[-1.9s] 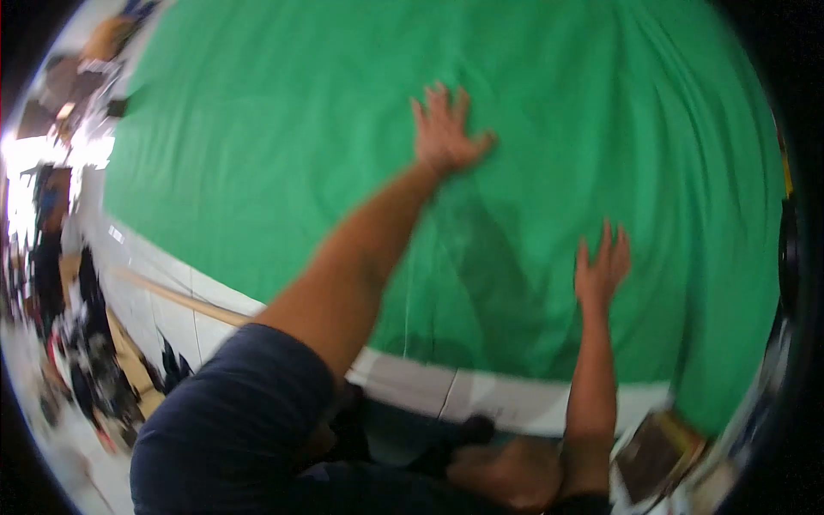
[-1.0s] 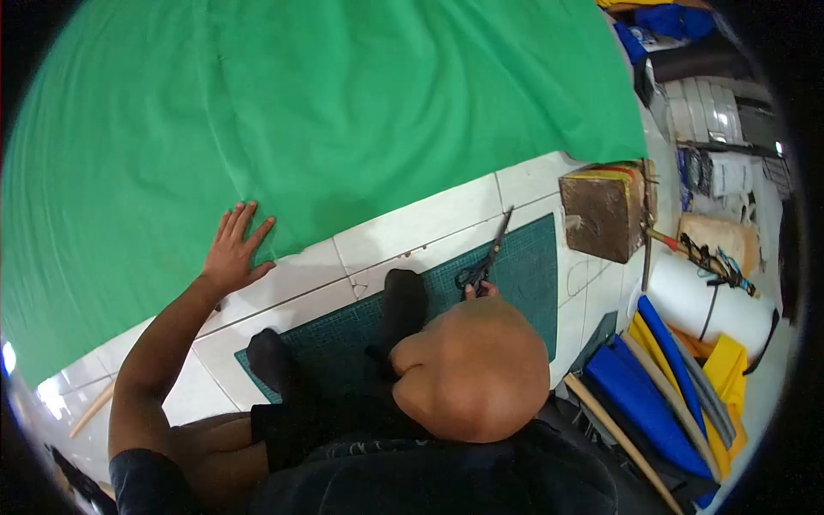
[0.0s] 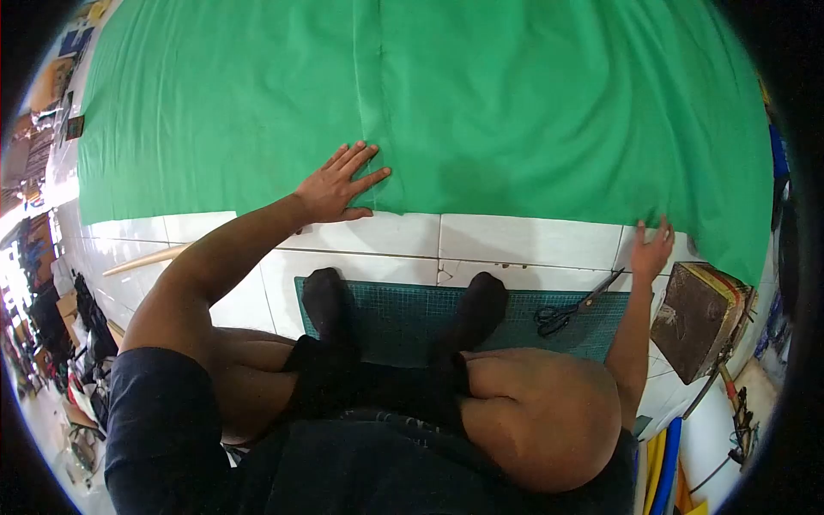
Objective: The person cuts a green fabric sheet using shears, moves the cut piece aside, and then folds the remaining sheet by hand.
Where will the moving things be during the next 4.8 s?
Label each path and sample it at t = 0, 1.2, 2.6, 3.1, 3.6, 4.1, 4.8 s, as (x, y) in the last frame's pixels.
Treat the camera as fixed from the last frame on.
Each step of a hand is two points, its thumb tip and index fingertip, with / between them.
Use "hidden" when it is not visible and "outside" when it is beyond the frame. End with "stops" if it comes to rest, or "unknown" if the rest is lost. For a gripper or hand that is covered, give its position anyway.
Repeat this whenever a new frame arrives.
black metal shears: (577, 306) (584, 296) (459, 256) (450, 257) (443, 250) (444, 246) (445, 222)
large green fabric sheet: (579, 109) outside (556, 84) (568, 106) (566, 101) (573, 80) outside
left hand: (369, 212)/(388, 169) (410, 220)/(421, 191) (421, 211)/(423, 206) (428, 213)/(428, 208) (428, 214)/(428, 212) (427, 214)/(429, 211) (425, 216)/(421, 217)
right hand: (640, 221)/(663, 214) (564, 294)/(585, 292) (450, 295)/(443, 311) (434, 294)/(429, 305) (422, 282)/(422, 299) (422, 281)/(425, 297) (418, 261)/(424, 279)

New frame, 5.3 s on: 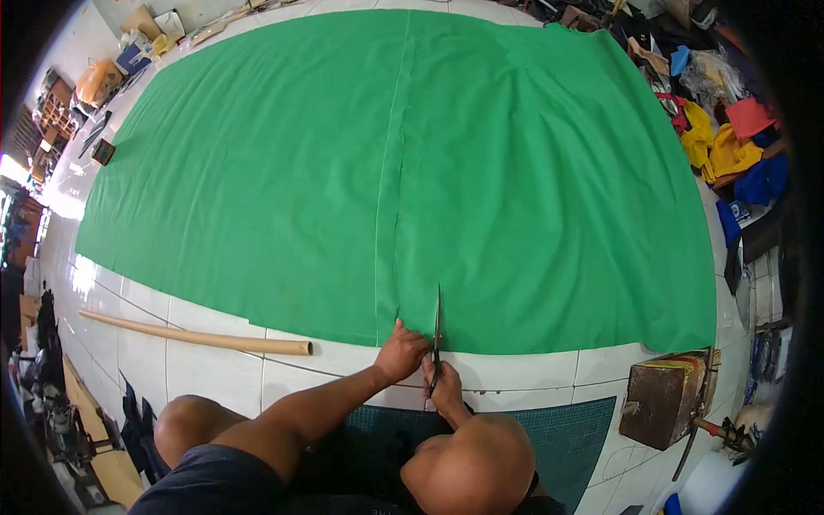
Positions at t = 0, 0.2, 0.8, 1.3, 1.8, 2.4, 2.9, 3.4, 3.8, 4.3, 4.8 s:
black metal shears: (436, 341) (435, 338) (441, 303) (447, 240) (449, 172) (451, 143) (448, 118) (446, 79) (447, 59) (446, 59) (446, 36)
large green fabric sheet: (547, 174) (538, 184) (540, 214) (547, 185) (540, 166) (565, 183) stops
left hand: (422, 352)/(426, 348) (421, 354)/(424, 352) (414, 358)/(420, 353) (413, 363)/(427, 351) (413, 363)/(429, 348) (427, 191)/(418, 170) (424, 182)/(411, 164) (424, 185)/(409, 168) (424, 187)/(411, 169) (425, 68)/(412, 57) (425, 68)/(413, 58)
right hand: (424, 361)/(427, 378) (423, 358)/(425, 376) (429, 318)/(433, 341) (436, 248)/(441, 275) (439, 173)/(443, 199) (439, 143)/(444, 166) (442, 120)/(446, 143) (441, 78)/(443, 95) (441, 59)/(444, 75) (441, 60)/(444, 73) (441, 35)/(445, 48)

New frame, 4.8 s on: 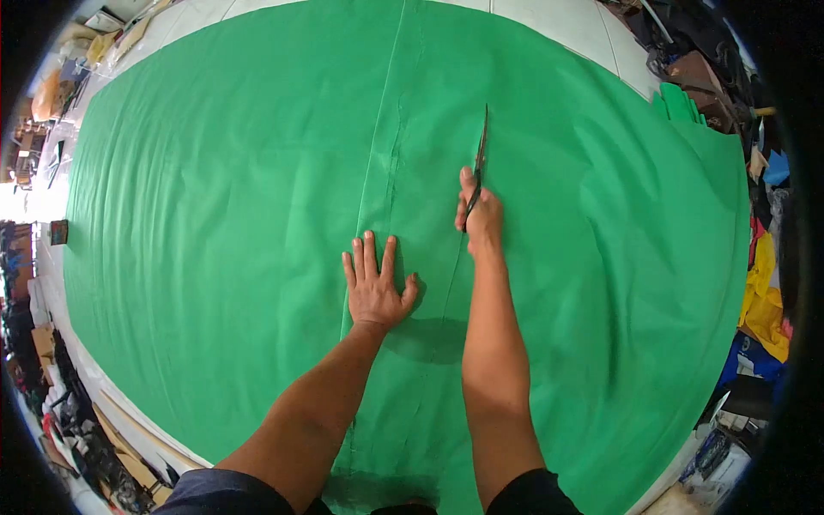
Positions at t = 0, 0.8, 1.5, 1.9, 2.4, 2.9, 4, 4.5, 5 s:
black metal shears: (479, 165) (492, 38) (475, 432) (475, 450) outside outside hidden hidden hidden
narrow green fabric offcut: hidden hidden (399, 236) (399, 236) (350, 331) (318, 358) outside outside outside
right hand: (468, 168)/(468, 203) (481, 38)/(486, 63) (453, 432)/(481, 430) (458, 440)/(486, 443) outside outside unknown

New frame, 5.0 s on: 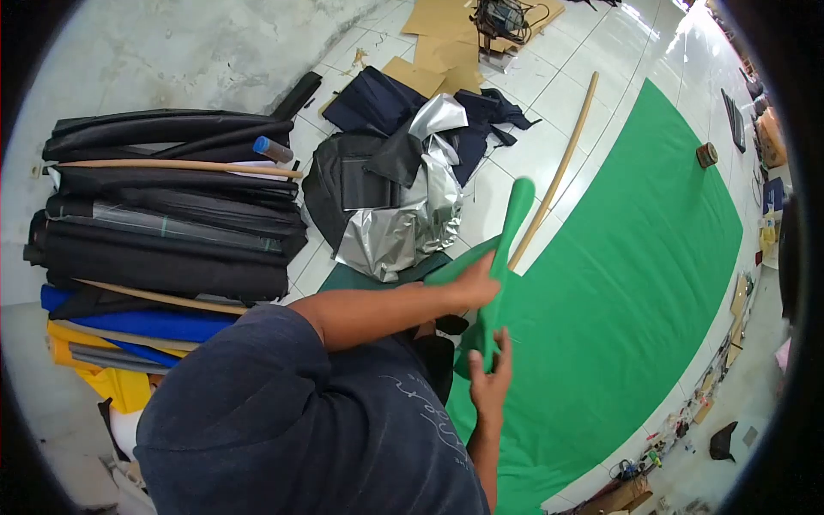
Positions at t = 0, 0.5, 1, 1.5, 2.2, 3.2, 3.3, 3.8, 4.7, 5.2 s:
large green fabric sheet: (541, 457) (541, 457) (541, 457) (541, 457) (541, 457) (520, 449) (533, 473) (552, 512) (741, 349) (780, 209)
narrow green fabric offcut: (496, 277) (400, 98) (396, 124) (453, 129) stops
left hand: (498, 285)/(504, 254) (278, 46)/(293, 30) (263, 179)/(256, 178) (379, 212)/(380, 202) (474, 306)/(477, 300) (452, 255)/(456, 248) (453, 273)/(450, 262) (482, 228)/(476, 222) (616, 44)/(611, 43) outside
right hand: (470, 355)/(497, 331) (502, 347)/(517, 344) (537, 357)/(541, 360) (482, 389)/(482, 391) (468, 372)/(465, 374) (459, 431)/(453, 425) (463, 473)/(457, 465) outside (742, 379)/(725, 384) (767, 255)/(755, 259)

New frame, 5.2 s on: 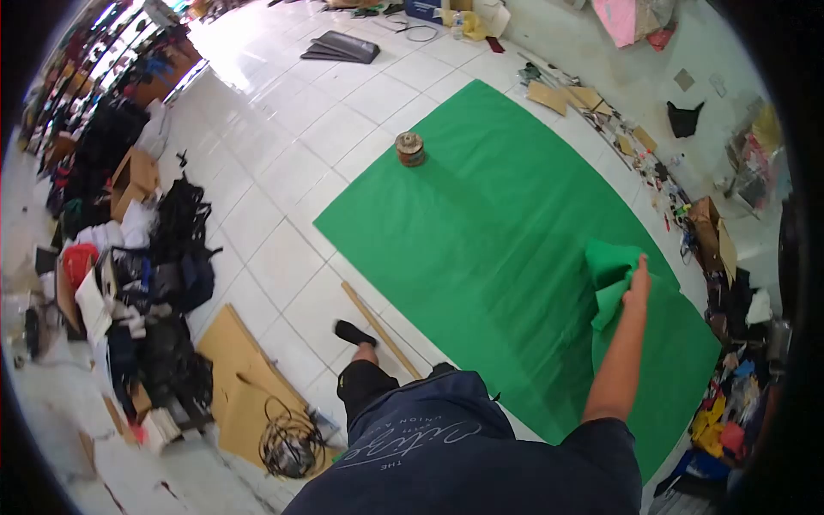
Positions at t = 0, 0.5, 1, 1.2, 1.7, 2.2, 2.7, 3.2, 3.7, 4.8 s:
large green fabric sheet: (657, 354) (593, 308) (561, 179) (564, 141) (539, 105) (492, 96) (466, 179) (435, 135) (452, 163) (466, 157)
left hand: (278, 487)/(278, 484) (163, 214)/(161, 220) (269, 86)/(271, 86) (300, 70)/(302, 71) (365, 52)/(370, 56) (373, 43)/(368, 44) (459, 150)/(464, 156) (412, 121)/(417, 125) (471, 128)/(469, 124) (519, 66)/(525, 63)
right hand: (643, 254)/(630, 262) (529, 238)/(527, 258) (490, 166)/(492, 189) (486, 124)/(486, 143) (433, 100)/(430, 109) (415, 91)/(413, 95) (392, 145)/(388, 146) (353, 190)/(351, 191) (333, 202)/(333, 206) (340, 229)/(340, 236)

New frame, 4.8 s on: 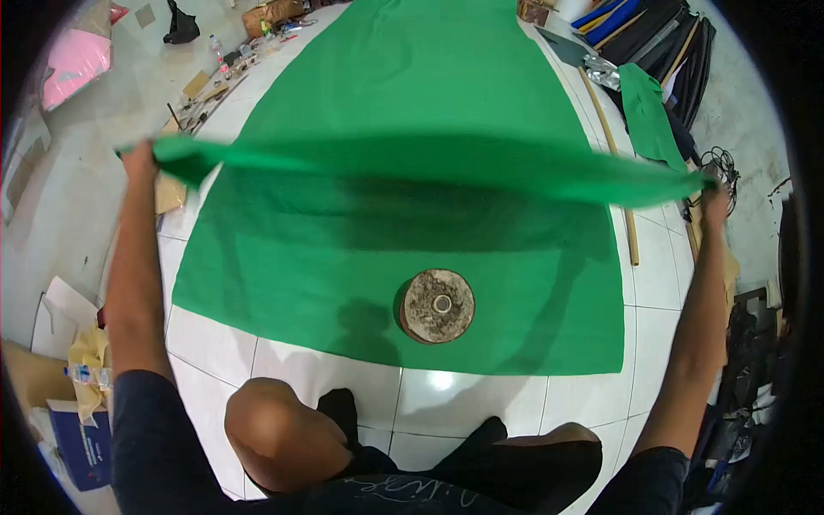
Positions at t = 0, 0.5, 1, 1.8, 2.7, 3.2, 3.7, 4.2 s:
large green fabric sheet: (425, 142) (430, 176) (431, 171) (380, 181) (370, 221) (404, 231) (477, 241) (498, 235)
round rusty can weight: (436, 306) (436, 306) (436, 306) (436, 306) (431, 423) (435, 411) stops
left hand: (144, 141)/(137, 136) (202, 241)/(198, 235) (232, 277)/(223, 274) (284, 288)/(290, 287) (201, 273)/(177, 273) (249, 309)/(251, 311) (259, 310)/(264, 311) (235, 269)/(239, 268)
right hand: (710, 184)/(712, 173) (648, 320)/(652, 299) (618, 350)/(616, 337) (461, 331)/(474, 304) (435, 428)/(441, 411) (448, 427)/(450, 406) (593, 364)/(601, 373) (640, 322)/(640, 323)

